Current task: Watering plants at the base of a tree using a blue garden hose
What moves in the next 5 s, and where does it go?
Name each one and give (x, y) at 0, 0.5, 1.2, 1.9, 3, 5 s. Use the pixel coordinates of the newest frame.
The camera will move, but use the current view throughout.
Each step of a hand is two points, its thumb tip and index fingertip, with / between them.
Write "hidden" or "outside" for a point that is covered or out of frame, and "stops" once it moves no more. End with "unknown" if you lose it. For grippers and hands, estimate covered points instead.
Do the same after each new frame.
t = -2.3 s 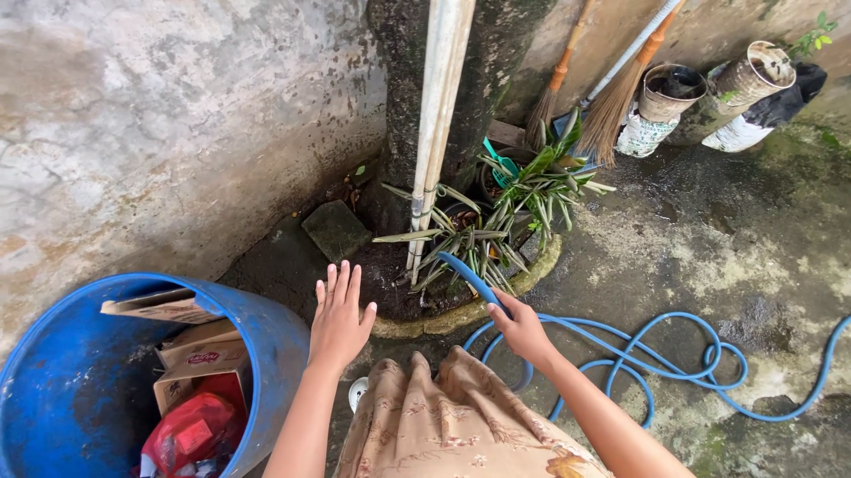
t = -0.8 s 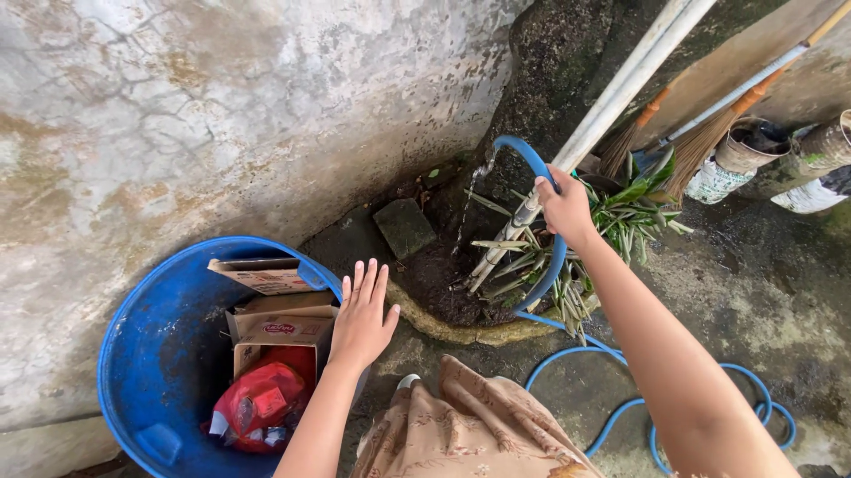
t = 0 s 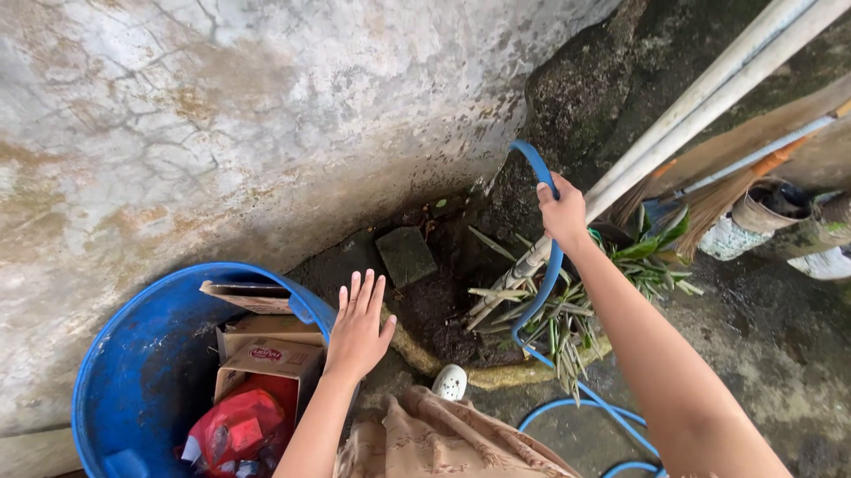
blue garden hose: (555, 266) (561, 242) (573, 236) (596, 215) (614, 209) (674, 97)
left hand: (393, 319)/(383, 278) (420, 275)/(407, 237) (456, 217)/(442, 174) (471, 189)/(460, 141) (471, 197)/(461, 148) (466, 208)/(460, 181)
right hand: (545, 187)/(549, 178) (550, 163)/(559, 153) (565, 152)/(570, 145) (596, 124)/(605, 115) (631, 109)/(638, 97) (667, 109)/(681, 93)

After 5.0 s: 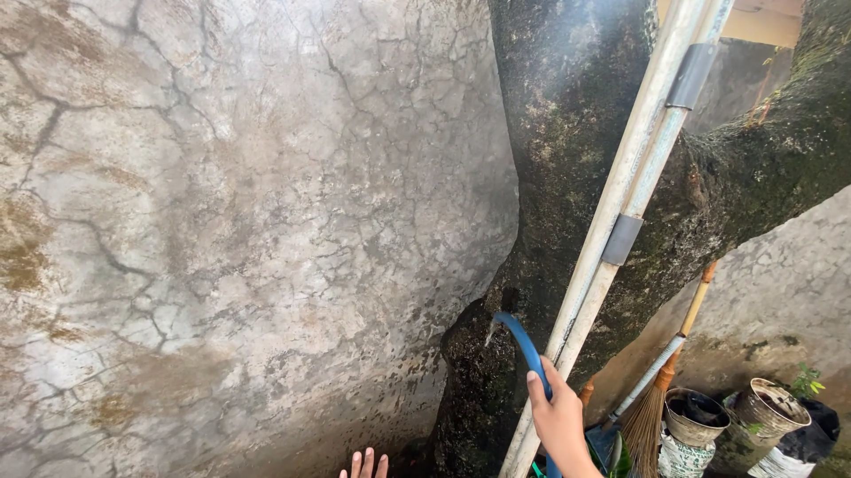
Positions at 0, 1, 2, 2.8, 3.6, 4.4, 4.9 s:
blue garden hose: (535, 361) (527, 338) (521, 447) outside outside outside outside
left hand: outside/(388, 450) outside/(378, 446) outside/(381, 439) outside/(378, 452) outside outside outside
right hand: (531, 373)/(540, 357) (525, 355)/(533, 337) (494, 359)/(502, 344) (507, 402)/(502, 392) outside/(510, 467) (507, 469)/(511, 456) (469, 430)/(472, 417)

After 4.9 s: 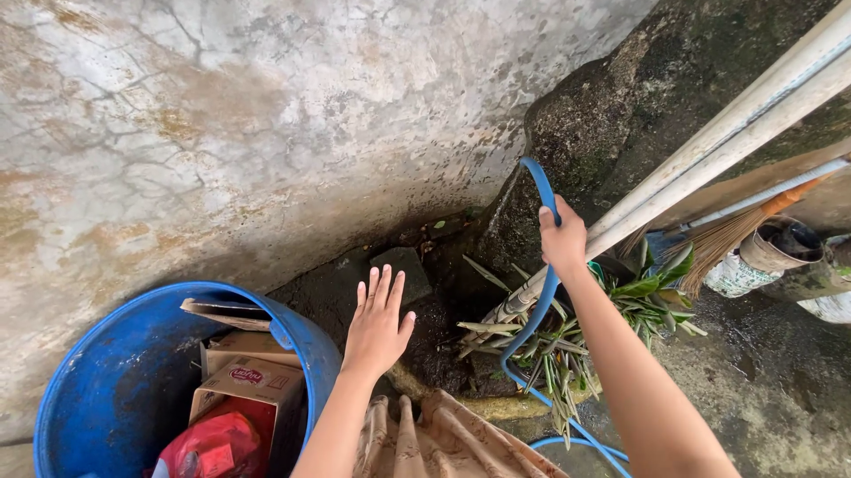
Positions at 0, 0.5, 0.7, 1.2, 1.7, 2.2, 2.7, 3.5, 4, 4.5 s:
blue garden hose: (549, 287) (527, 255) (526, 253) (521, 250) (517, 242) (502, 238) (492, 239) (480, 235) (477, 232) (511, 245)
left hand: (412, 315)/(401, 274) (398, 311)/(385, 271) (395, 310)/(381, 269) (390, 310)/(375, 271) (387, 312)/(373, 272) (380, 314)/(366, 275) (372, 316)/(356, 278) (367, 319)/(351, 280) (364, 315)/(348, 277) (384, 304)/(370, 265)
right hand: (544, 211)/(550, 199) (516, 180)/(522, 171) (519, 174)/(525, 166) (506, 175)/(512, 166) (495, 169)/(497, 158) (472, 172)/(474, 157) (466, 169)/(469, 159) (448, 163)/(448, 150) (447, 160)/(449, 149) (492, 174)/(496, 167)

